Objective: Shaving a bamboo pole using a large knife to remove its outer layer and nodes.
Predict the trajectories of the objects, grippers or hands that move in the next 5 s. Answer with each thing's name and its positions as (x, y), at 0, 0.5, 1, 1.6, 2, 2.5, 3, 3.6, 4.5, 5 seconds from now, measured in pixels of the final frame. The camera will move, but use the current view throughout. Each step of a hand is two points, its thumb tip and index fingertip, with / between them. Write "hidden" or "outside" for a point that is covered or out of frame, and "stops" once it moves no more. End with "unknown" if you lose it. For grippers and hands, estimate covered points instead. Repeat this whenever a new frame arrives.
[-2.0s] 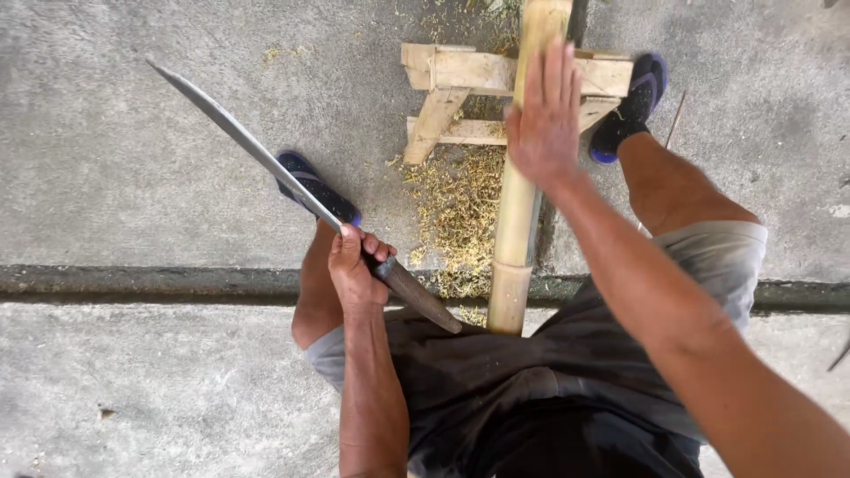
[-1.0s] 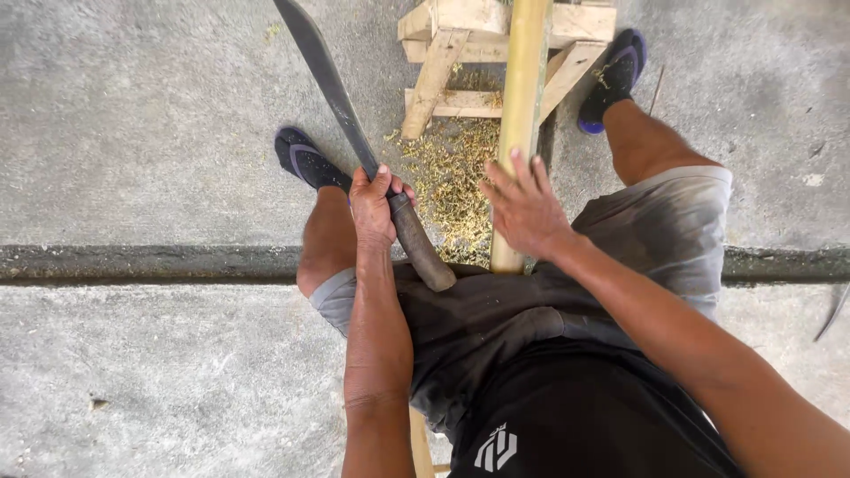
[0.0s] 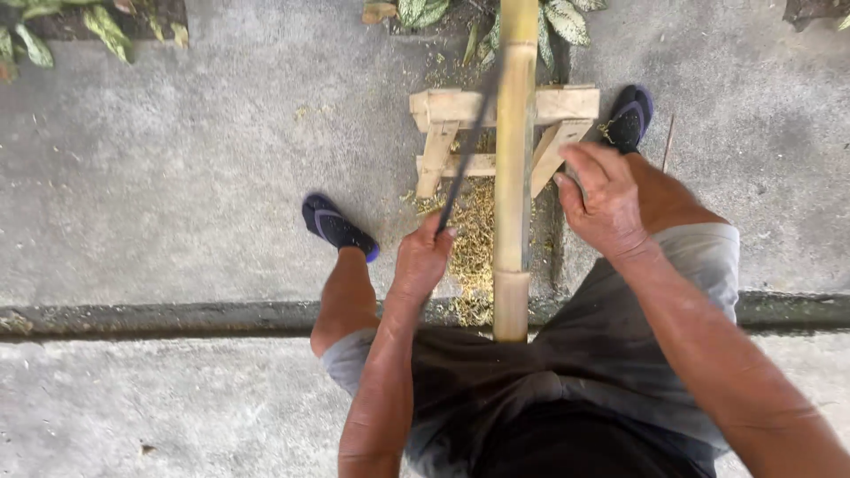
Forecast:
large machete with wooden handle: (461, 170) (497, 100) (495, 92) (492, 64) (494, 78) (496, 80) (494, 68) (497, 70) (490, 45) (488, 49)
left hand: (453, 229)/(449, 212) (451, 114)/(450, 88) (440, 117)/(414, 75) (417, 57)/(405, 60) (414, 68)/(411, 69) (437, 75)/(406, 78) (413, 68)/(402, 71) (407, 79)/(403, 72) (444, 47)/(408, 66) (439, 53)/(400, 78)
right hand: (563, 178)/(564, 149) (571, 94)/(578, 66) (565, 99)/(581, 55) (575, 71)/(585, 43) (579, 69)/(586, 46) (583, 67)/(590, 48) (572, 79)/(586, 42) (575, 51)/(598, 17) (578, 24)/(604, 36) (577, 46)/(592, 42)

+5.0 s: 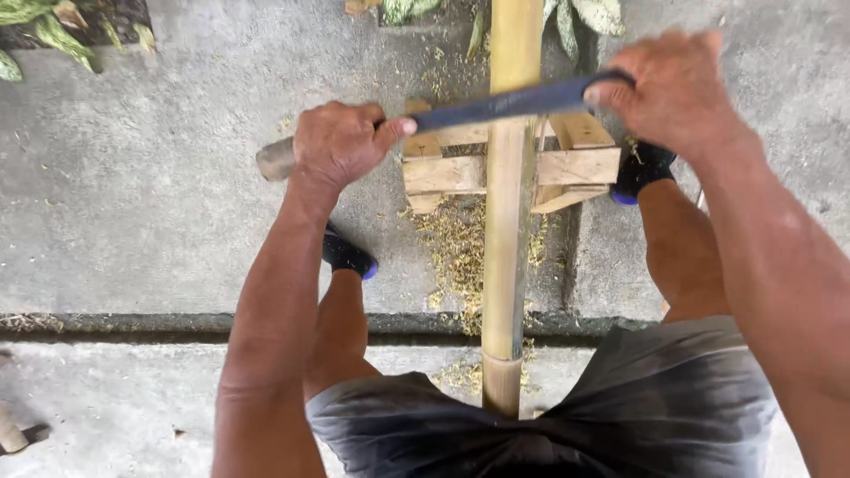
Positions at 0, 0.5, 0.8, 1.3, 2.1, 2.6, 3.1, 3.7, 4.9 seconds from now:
large machete with wooden handle: (473, 113) (472, 105) (473, 133) (471, 128) (473, 135) (474, 137) (465, 139) (462, 147) (448, 175)
left hand: (408, 131)/(373, 143) (403, 129)/(373, 141) (410, 146)/(380, 154) (417, 142)/(363, 156) (421, 149)/(370, 158) (415, 159)/(374, 168) (417, 156)/(376, 175) (415, 159)/(368, 172) (403, 222)/(388, 235)
right hand: (585, 107)/(606, 98) (585, 94)/(605, 93) (573, 130)/(609, 106) (579, 108)/(597, 106) (574, 130)/(594, 120) (578, 123)/(599, 113) (574, 138)/(613, 132) (572, 128)/(603, 130) (515, 114)/(531, 72)

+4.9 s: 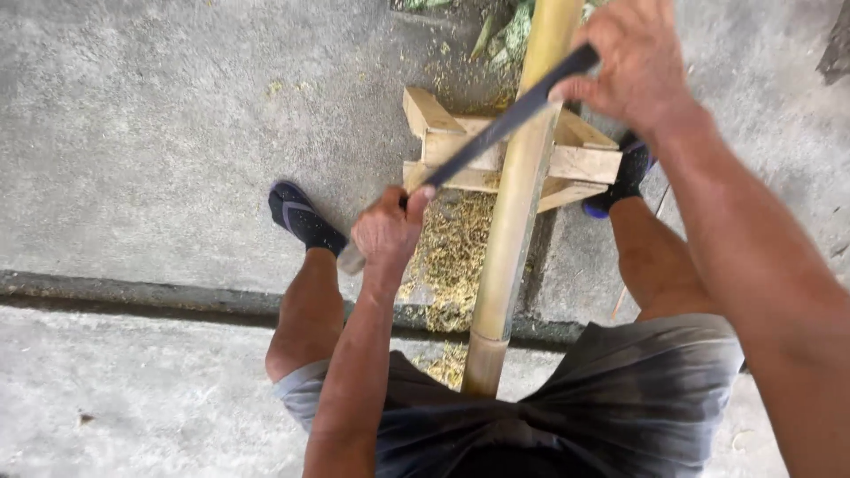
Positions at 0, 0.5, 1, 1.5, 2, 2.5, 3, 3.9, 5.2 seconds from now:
large machete with wooden handle: (481, 142) (485, 156) (486, 167) (419, 217) (347, 263) (359, 262) (415, 205) (432, 223) (547, 114)
long bamboo pole: (515, 206) (515, 206) (515, 206) (515, 206) (515, 206) (515, 206) (544, 205) (548, 207) (539, 212)
left hand: (429, 184)/(406, 198) (427, 207)/(402, 222) (430, 203)/(401, 214) (436, 288)/(426, 284) (401, 304)/(390, 300) (402, 284)/(394, 282) (449, 245)/(438, 247) (455, 258)/(443, 265) (511, 135)/(467, 152)
right hand: (556, 88)/(578, 49) (565, 125)/(591, 85) (567, 131)/(599, 94) (556, 100)/(598, 32) (491, 307)/(492, 271) (523, 286)/(536, 256) (512, 290)/(505, 265) (526, 282)/(535, 253) unknown

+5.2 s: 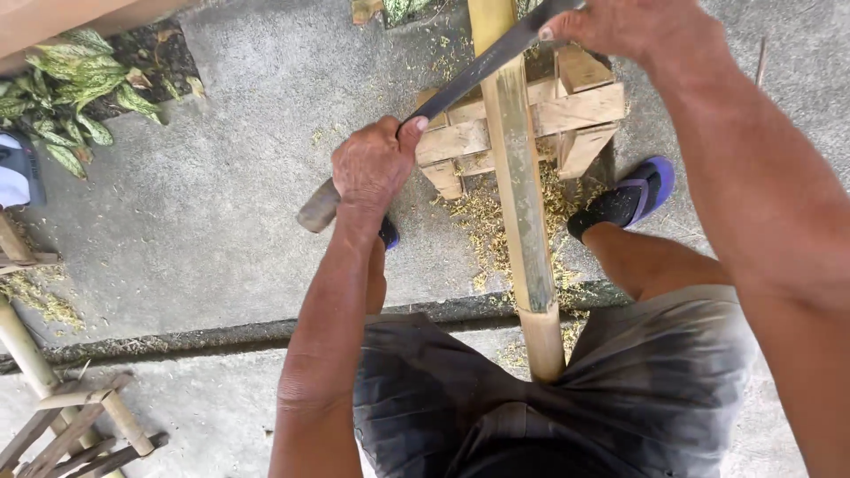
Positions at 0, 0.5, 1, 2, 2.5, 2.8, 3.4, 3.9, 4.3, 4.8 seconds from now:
large machete with wooden handle: (458, 86) (453, 87) (475, 142) (503, 306) (476, 172) (456, 86) (487, 174) (499, 285) (485, 212) (450, 66)
left hand: (422, 121)/(397, 149) (427, 111)/(395, 135) (441, 170)/(410, 181) (460, 329)/(430, 329) (440, 197)/(409, 221) (430, 108)/(392, 122) (449, 205)/(415, 217) (461, 306)/(432, 308) (445, 237)/(415, 251) (429, 85)/(392, 101)

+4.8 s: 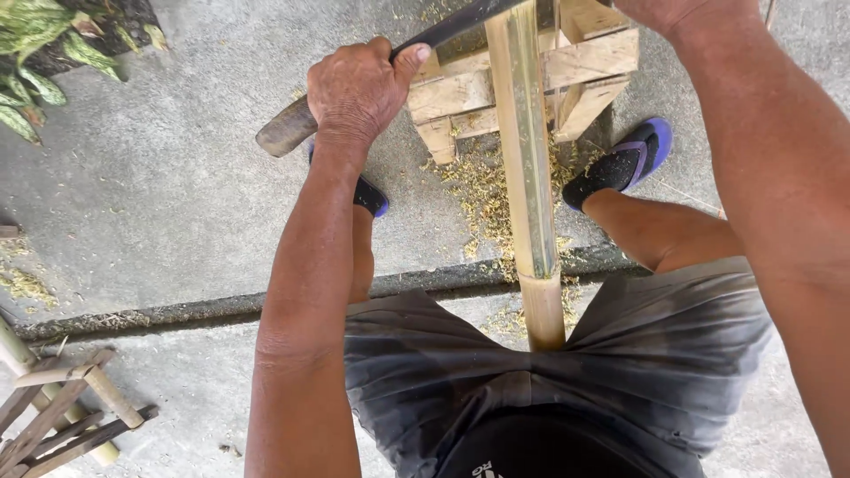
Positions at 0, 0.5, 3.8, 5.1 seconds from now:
large machete with wooden handle: (449, 28) (470, 73) (451, 59) (456, 89)
left hand: (425, 50)/(385, 70) (436, 106)/(403, 125) (421, 92)/(384, 116) (425, 127)/(394, 143)

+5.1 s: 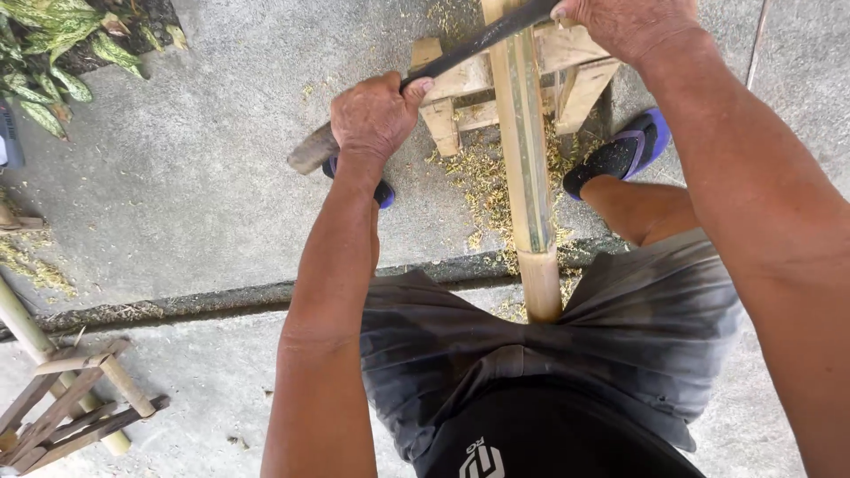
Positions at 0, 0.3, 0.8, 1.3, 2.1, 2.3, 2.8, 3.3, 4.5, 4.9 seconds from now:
large machete with wooden handle: (461, 52) (481, 128) (497, 220) (485, 167) (491, 240) (483, 208) (499, 240) (513, 217) (500, 216) (454, 108)
left hand: (431, 86)/(401, 106) (441, 157)/(410, 168) (459, 244)/(430, 247) (453, 195)/(423, 205) (455, 263)/(426, 267) (450, 239)/(419, 244) (460, 261)/(441, 259) (470, 231)/(443, 232) (464, 233)/(441, 238) (410, 144)/(396, 161)
right hand: (559, 29)/(582, 15) (555, 102)/(594, 66) (563, 213)/(594, 181) (557, 144)/(594, 114) (557, 223)/(583, 190) (557, 197)/(586, 165) (562, 238)/(584, 195) (780, 159)/(829, 119) (572, 208)/(597, 181) (535, 77)/(566, 45)

